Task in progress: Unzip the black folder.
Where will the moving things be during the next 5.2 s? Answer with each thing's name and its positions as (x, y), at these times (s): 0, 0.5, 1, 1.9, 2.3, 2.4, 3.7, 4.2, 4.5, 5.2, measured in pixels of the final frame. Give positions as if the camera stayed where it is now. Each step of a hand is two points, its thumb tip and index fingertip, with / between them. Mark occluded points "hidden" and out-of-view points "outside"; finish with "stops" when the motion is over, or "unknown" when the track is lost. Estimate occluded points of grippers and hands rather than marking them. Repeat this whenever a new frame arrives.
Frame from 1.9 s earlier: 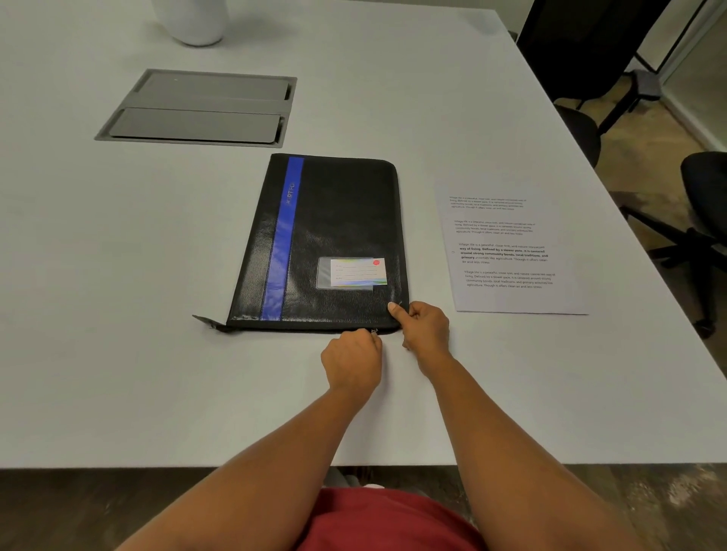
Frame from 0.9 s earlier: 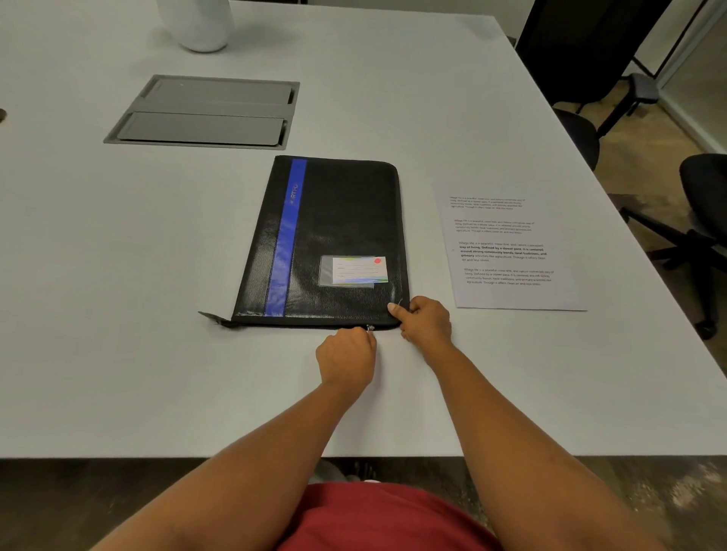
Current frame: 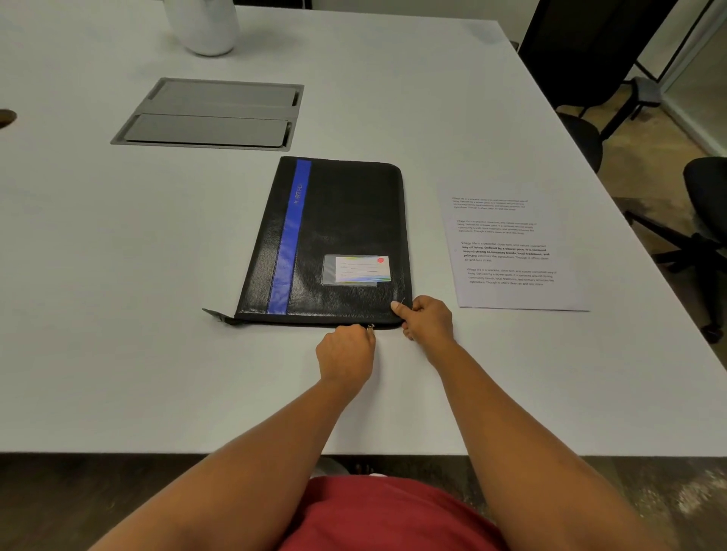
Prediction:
left hand: (365, 323)/(355, 342) (365, 324)/(354, 340) (339, 325)/(330, 345) (336, 327)/(323, 344) (332, 325)/(321, 345) (329, 324)/(317, 345) (309, 323)/(298, 346) (310, 323)/(300, 335) (304, 329)/(295, 344) (288, 324)/(275, 344)
right hand: (391, 300)/(411, 315) (390, 320)/(392, 290) (395, 318)/(395, 293) (375, 325)/(376, 289) (377, 317)/(370, 290) (379, 317)/(371, 290) (365, 324)/(370, 292) (356, 321)/(360, 287) stops

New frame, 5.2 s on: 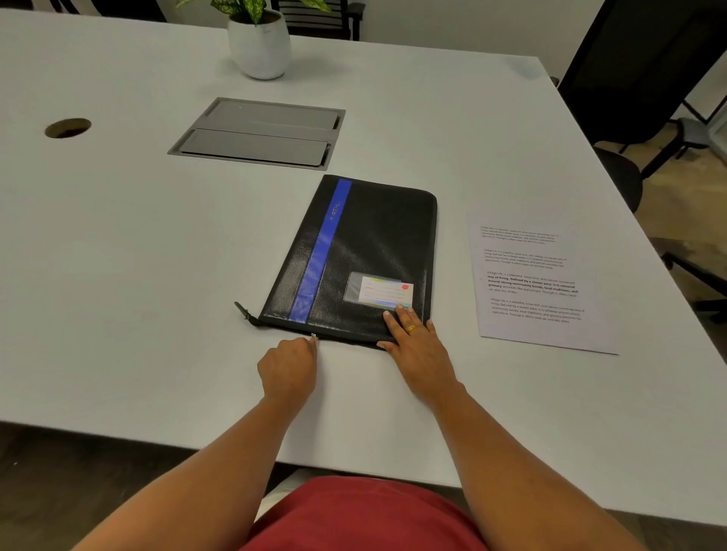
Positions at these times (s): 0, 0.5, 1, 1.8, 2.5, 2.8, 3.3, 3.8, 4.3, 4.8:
left hand: (310, 335)/(296, 354) (312, 334)/(300, 354) (265, 335)/(255, 353) (253, 344)/(235, 365) (301, 291)/(287, 315) (353, 272)/(340, 290) (332, 284)/(316, 298) (309, 330)/(305, 288) (313, 336)/(304, 289) (324, 315)/(310, 312)
right hand: (381, 339)/(387, 308) (382, 338)/(387, 308) (392, 342)/(394, 312) (396, 341)/(399, 313) (424, 307)/(433, 304) (434, 292)/(443, 275) (436, 292)/(446, 273) (431, 312)/(439, 296) (421, 307)/(413, 298) (456, 281)/(444, 286)

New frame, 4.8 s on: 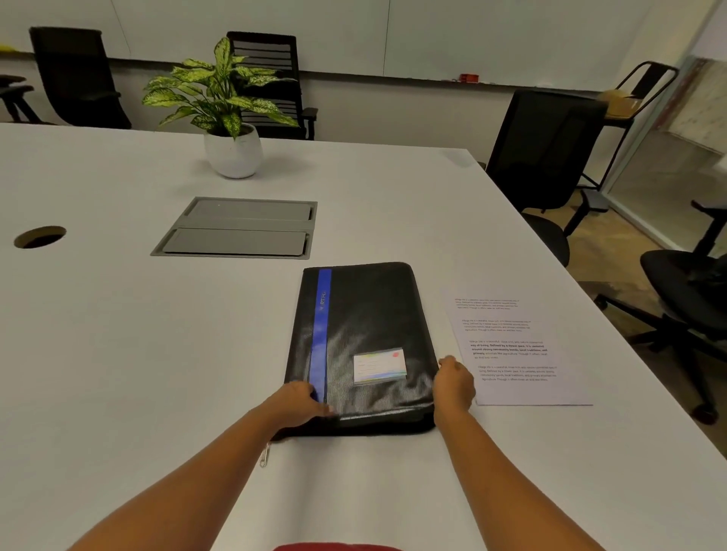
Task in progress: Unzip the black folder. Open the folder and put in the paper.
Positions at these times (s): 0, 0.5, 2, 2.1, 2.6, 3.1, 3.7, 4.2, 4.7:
black zip folder with blue stripe: (360, 347) (337, 336) (282, 351) (282, 349) (288, 333) (292, 330) (312, 332) (319, 337) (326, 342)
left hand: (333, 407)/(316, 404) (345, 260)/(331, 251) (238, 431)/(238, 393) (233, 426)/(236, 388) (233, 381)/(228, 360) (260, 406)/(233, 382) (251, 404)/(237, 380) (253, 399)/(238, 373) (257, 408)/(237, 380)
right hand: (450, 358)/(438, 362) (340, 280)/(318, 284) (425, 398)/(411, 391) (423, 396)/(410, 394) (369, 449)/(371, 447) (377, 436)/(378, 415) (329, 476)/(350, 466) (355, 468)/(384, 464) (332, 483)/(360, 484)

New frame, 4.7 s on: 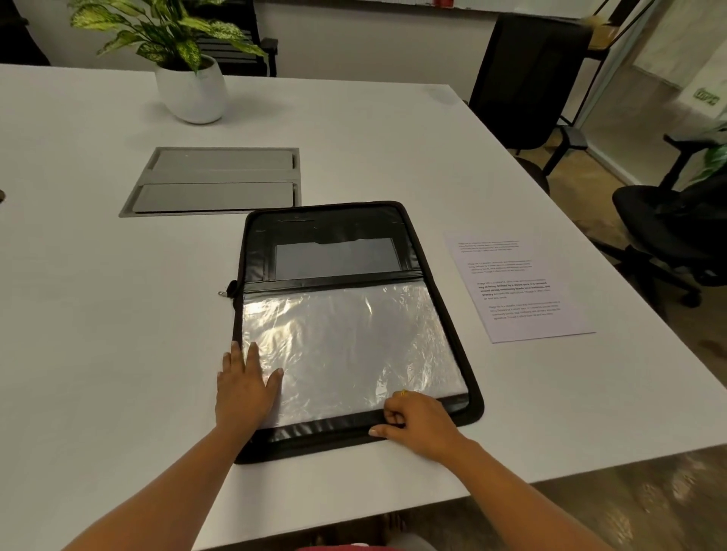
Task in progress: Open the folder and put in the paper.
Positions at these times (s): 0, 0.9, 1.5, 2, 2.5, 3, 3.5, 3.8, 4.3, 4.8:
printed sheet of paper: (513, 283) (513, 283) (520, 282) (520, 289) (531, 244) (550, 254) (536, 279) (527, 288) stops
left hand: (277, 367)/(250, 342) (384, 358)/(375, 333) (494, 300)/(462, 294) (495, 303)/(462, 297) (495, 267)/(474, 258) (497, 281)/(498, 278) (446, 296)/(445, 308) (461, 344)/(435, 340) (444, 347)/(431, 344) (431, 345)/(436, 345)
right hand: (368, 429)/(395, 427) (469, 348)/(473, 350) (555, 316)/(582, 306) (569, 309)/(573, 315) (591, 288)/(592, 278) (588, 282)/(582, 273) (576, 293)/(571, 284) (565, 303)/(560, 295) stops

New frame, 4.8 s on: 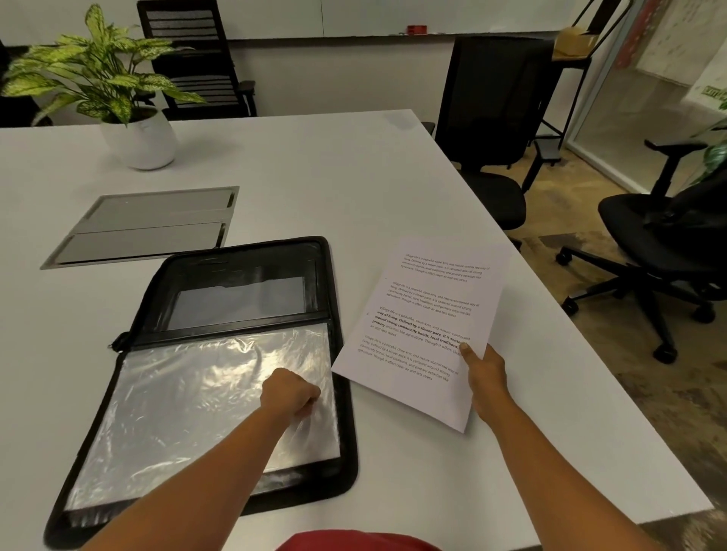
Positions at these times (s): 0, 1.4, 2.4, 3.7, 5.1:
printed sheet of paper: (426, 327) (363, 338) (344, 356) (334, 371) (271, 396)
left hand: (312, 399)/(310, 401) (301, 437)/(301, 449) (351, 440)/(364, 418) (347, 437)/(353, 408) (340, 451)/(333, 455)
right hand: (462, 343)/(462, 335) (402, 357)/(401, 350) (364, 404)/(372, 394) (344, 399)/(346, 387) (389, 403)/(414, 388)

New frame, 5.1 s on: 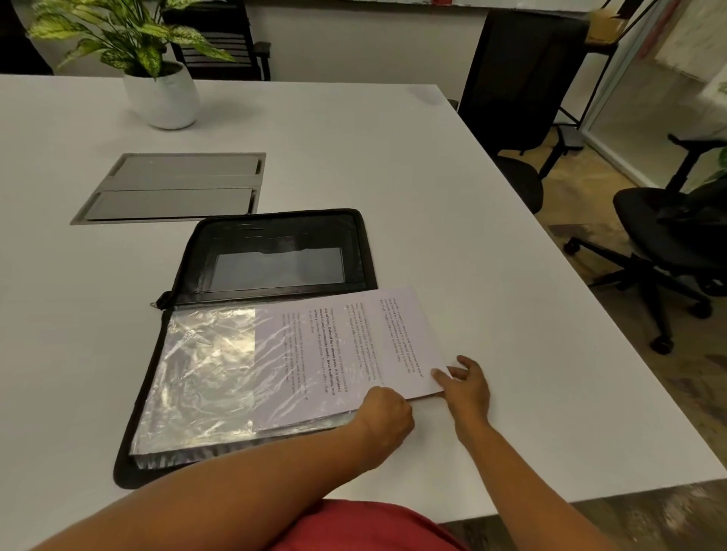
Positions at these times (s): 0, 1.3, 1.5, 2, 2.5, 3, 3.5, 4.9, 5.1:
black zip folder with blue stripe: (270, 311) (269, 315) (268, 316) (266, 316) (263, 316) (256, 312) (255, 314) (256, 332) (258, 331)
printed sheet of paper: (344, 354) (244, 374) (243, 373) (206, 376) stops
left hand: (389, 412)/(381, 416) (318, 365)/(323, 359) (269, 379)/(261, 351) (219, 379)/(210, 353) (210, 385)/(206, 350) (206, 401)/(208, 361) (259, 411)/(265, 385) (246, 397)/(230, 414) (206, 379)/(190, 353)
right hand: (433, 372)/(454, 359) (373, 393)/(367, 402) (372, 413)/(372, 402) (370, 381)/(375, 386) (248, 456)/(259, 430) (281, 443)/(286, 433) (381, 375)/(379, 367) (417, 353)/(418, 328) (420, 375)/(417, 357)

